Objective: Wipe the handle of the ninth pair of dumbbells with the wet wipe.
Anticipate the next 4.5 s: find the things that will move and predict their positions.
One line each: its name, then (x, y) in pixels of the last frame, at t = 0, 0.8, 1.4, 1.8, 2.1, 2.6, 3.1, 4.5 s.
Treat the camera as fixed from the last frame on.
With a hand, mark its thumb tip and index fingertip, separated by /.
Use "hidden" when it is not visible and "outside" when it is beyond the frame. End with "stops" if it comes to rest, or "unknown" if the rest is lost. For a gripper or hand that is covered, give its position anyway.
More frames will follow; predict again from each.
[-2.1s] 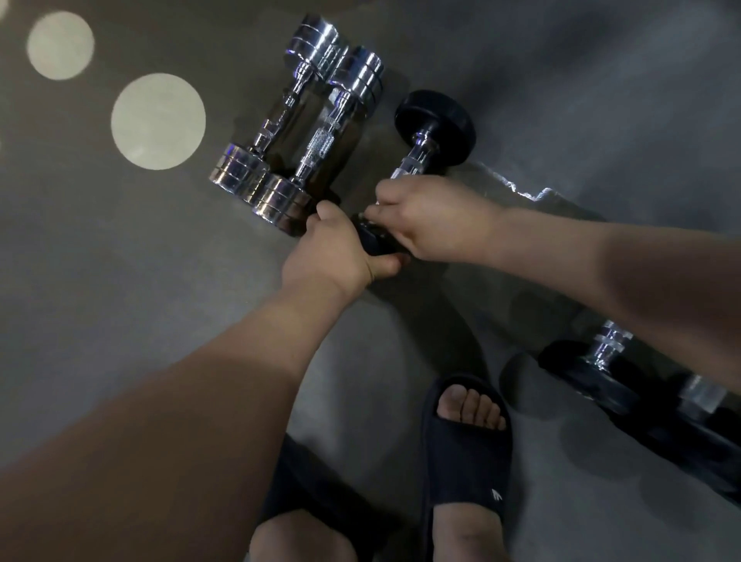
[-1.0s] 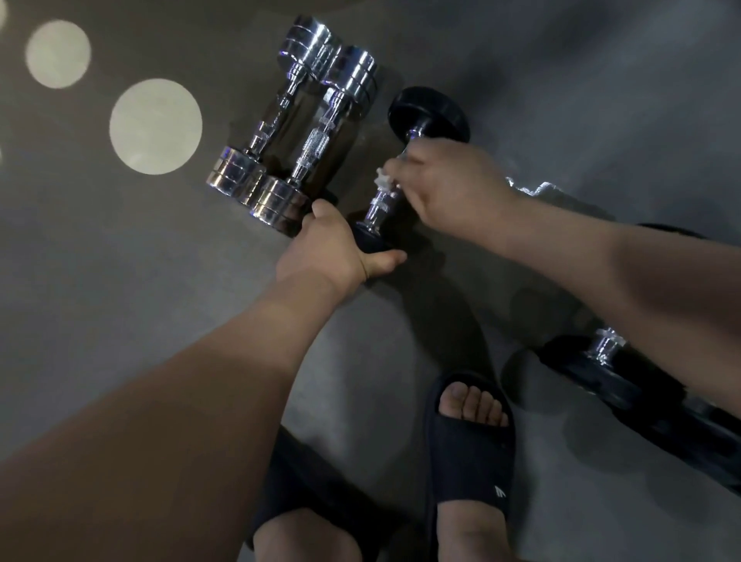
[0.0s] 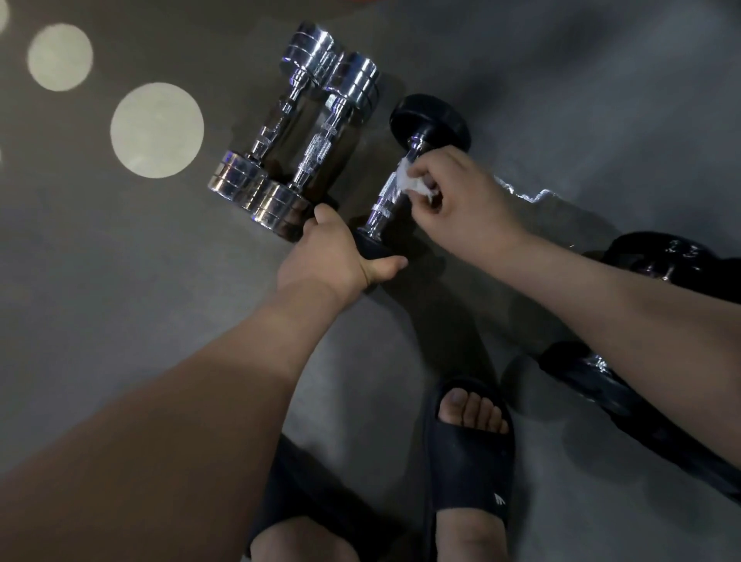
small black dumbbell with chrome handle: (395, 187) (395, 186) (396, 187) (395, 184) (396, 185) (402, 188) (411, 196) (422, 203)
white wet wipe: (411, 181) (409, 185) (407, 167) (382, 206) (382, 206) (412, 192) (426, 170) (430, 176)
left hand: (404, 263)/(334, 225) (405, 263)/(334, 226) (406, 262)/(336, 225) (405, 265)/(338, 227) (406, 266)/(339, 228) (415, 261)/(339, 238) (415, 272)/(339, 232) (421, 283)/(350, 237)
right hand: (420, 196)/(416, 178) (420, 190)/(407, 163) (414, 173)/(409, 155) (393, 208)/(384, 200) (403, 207)/(389, 195) (422, 197)/(416, 186) (439, 157)/(444, 168) (445, 178)/(441, 164)

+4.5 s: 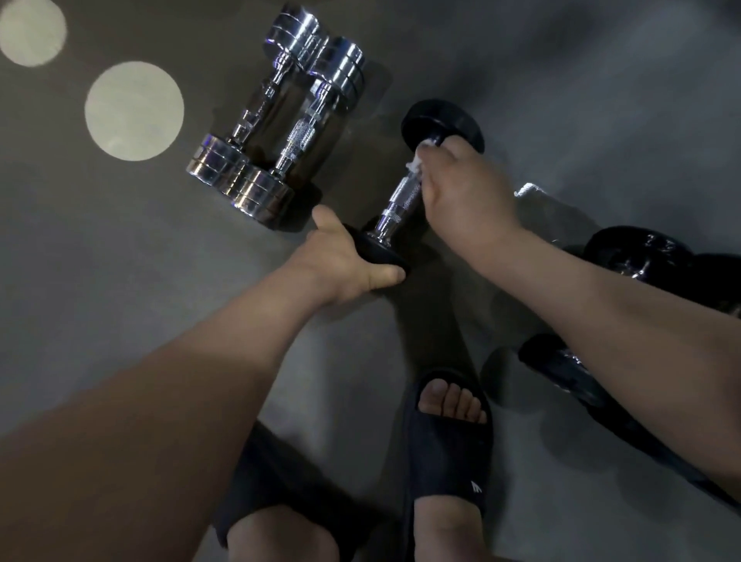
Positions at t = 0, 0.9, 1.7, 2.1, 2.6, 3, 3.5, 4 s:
small black dumbbell with chrome handle: (405, 192) (412, 199) (419, 194) (416, 196) (422, 195) (422, 201) (423, 203) (429, 204)
white wet wipe: (415, 166) (420, 186) (390, 226) (399, 202) (387, 229) (414, 208) (428, 191) (410, 227)
left hand: (402, 273)/(333, 226) (418, 289)/(344, 241) (416, 287)/(349, 240) (419, 288)/(352, 241) (423, 292)/(354, 244) (430, 292)/(359, 243) (431, 289)/(361, 244) (427, 281)/(354, 242)
right hand: (428, 168)/(425, 153) (426, 198)/(421, 194) (401, 237)/(392, 238) (407, 202)/(400, 203) (401, 233)/(392, 233) (423, 202)/(416, 195) (442, 201)/(433, 181) (419, 230)/(414, 224)

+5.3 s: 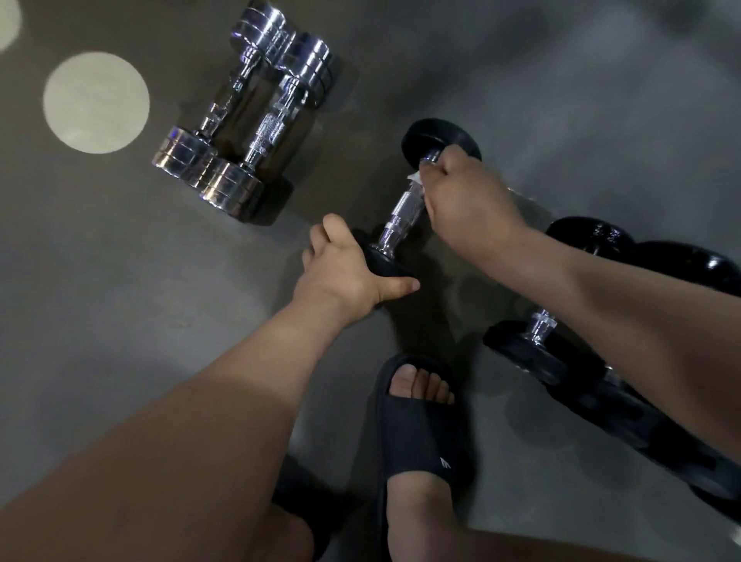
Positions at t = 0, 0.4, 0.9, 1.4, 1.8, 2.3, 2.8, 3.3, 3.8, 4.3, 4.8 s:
small black dumbbell with chrome handle: (409, 203) (418, 216) (433, 224) (431, 224) (435, 223) (435, 226) (439, 226) (442, 231) (447, 231) (449, 235) (455, 231)
white wet wipe: (416, 180) (407, 218) (459, 201) (440, 190) (423, 229) (443, 202) (451, 198) (461, 217) (452, 222) (455, 218) (434, 256)
left hand: (417, 283)/(347, 231) (431, 294)/(357, 239) (432, 290)/(356, 241) (446, 293)/(371, 248) (448, 295)/(374, 250) (449, 296)/(376, 253) (451, 298)/(380, 256) (443, 296)/(384, 262) (450, 307)/(377, 251) (456, 313)/(381, 262) (459, 315)/(390, 267)
right hand: (441, 193)/(439, 183) (422, 227)/(420, 226) (469, 202)/(463, 193) (455, 202)/(452, 187) (443, 242)/(423, 233) (459, 205)/(447, 191) (463, 209)/(457, 186) (472, 202)/(471, 197) (464, 226)/(457, 209) (464, 219)/(456, 209) (447, 273)/(432, 267)

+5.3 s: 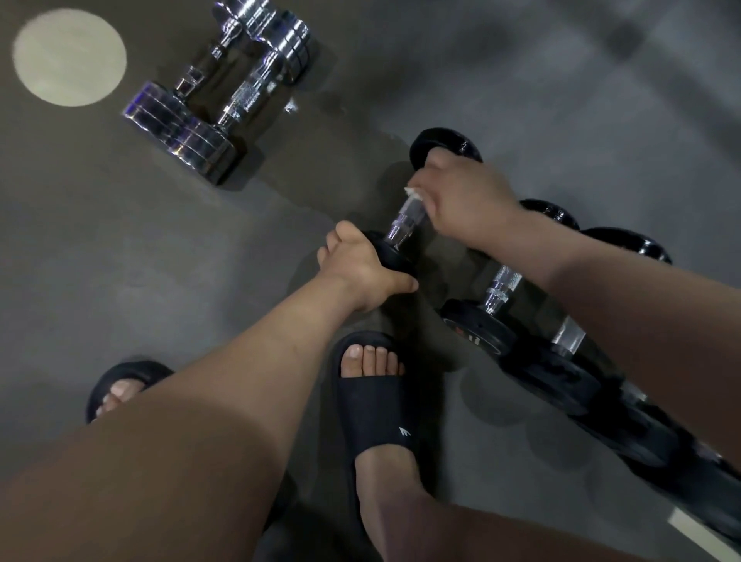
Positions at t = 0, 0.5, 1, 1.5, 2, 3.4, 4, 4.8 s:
small black dumbbell with chrome handle: (413, 205) (409, 200) (407, 202) (408, 204) (421, 209) (447, 228) stops
white wet wipe: (412, 192) (397, 210) (414, 202) (411, 192) (426, 194) (431, 240) (432, 243) (448, 204)
left hand: (418, 279)/(356, 234) (410, 278)/(350, 235) (409, 279)/(349, 236) (412, 279)/(352, 233) (420, 267)/(367, 241) (438, 283)/(381, 264) stops
right hand: (418, 190)/(413, 182) (405, 227)/(393, 229) (422, 211)/(418, 215) (419, 191)/(414, 189) (438, 198)/(433, 191) (447, 242)/(440, 244) (441, 258)/(434, 252) (467, 214)/(464, 202)

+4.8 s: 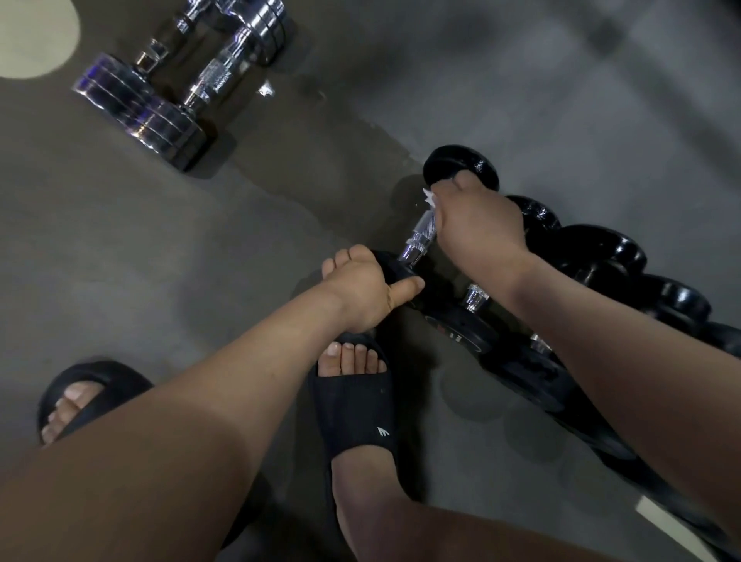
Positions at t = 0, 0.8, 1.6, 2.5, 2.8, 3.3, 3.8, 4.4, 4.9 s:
white wet wipe: (430, 198) (400, 243) (423, 212) (423, 208) (423, 206) (416, 217) (417, 216) (415, 231) (445, 203)
left hand: (419, 281)/(360, 260) (416, 284)/(364, 267) (421, 286)/(370, 272) (420, 281)/(368, 264) (419, 283)/(366, 263) (416, 282)/(364, 264) (419, 283)/(366, 267) (421, 284)/(368, 269) (390, 259)/(352, 231)
right hand: (448, 208)/(445, 195) (403, 236)/(397, 242) (452, 229)/(441, 215) (455, 224)/(427, 199) (452, 229)/(428, 199) (451, 244)/(416, 209) (431, 222)/(422, 216) (432, 246)/(414, 236) (450, 204)/(446, 198)

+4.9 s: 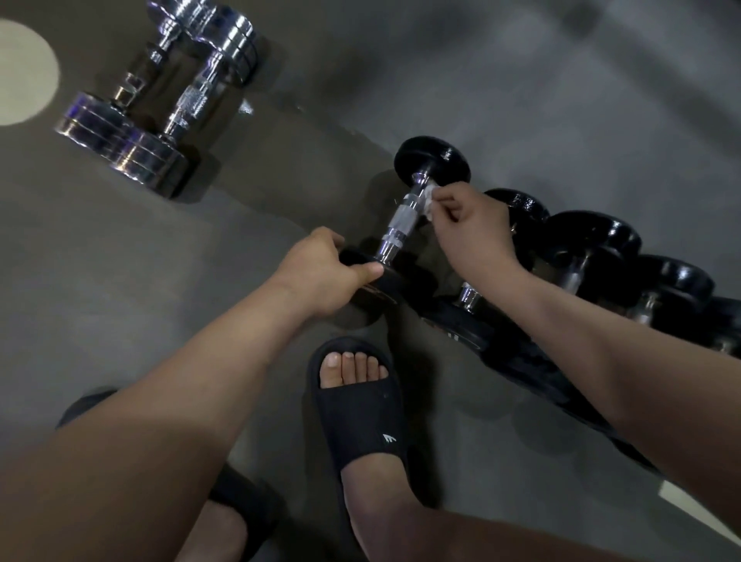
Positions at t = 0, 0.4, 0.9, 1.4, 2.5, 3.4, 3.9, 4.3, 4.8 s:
small black dumbbell with chrome handle: (404, 217) (380, 202) stops
white wet wipe: (430, 202) (405, 191) (399, 201) (398, 197) (393, 194) (392, 192) (382, 220) (383, 220) (388, 216)
left hand: (378, 263)/(339, 239) (355, 227)/(324, 236) (354, 239)/(325, 253) (345, 234)/(324, 250) (348, 234)/(326, 249) (352, 240)/(329, 251) (349, 238)/(327, 252) (351, 238)/(327, 240) (348, 239)/(325, 251)
right hand: (434, 202)/(431, 197) (404, 190)/(408, 184) (394, 192)/(393, 190) (395, 194)/(401, 200) (407, 205)/(389, 185) (395, 196)/(388, 182) (382, 219)/(381, 211) (383, 213)/(385, 215) (386, 224)/(373, 212)

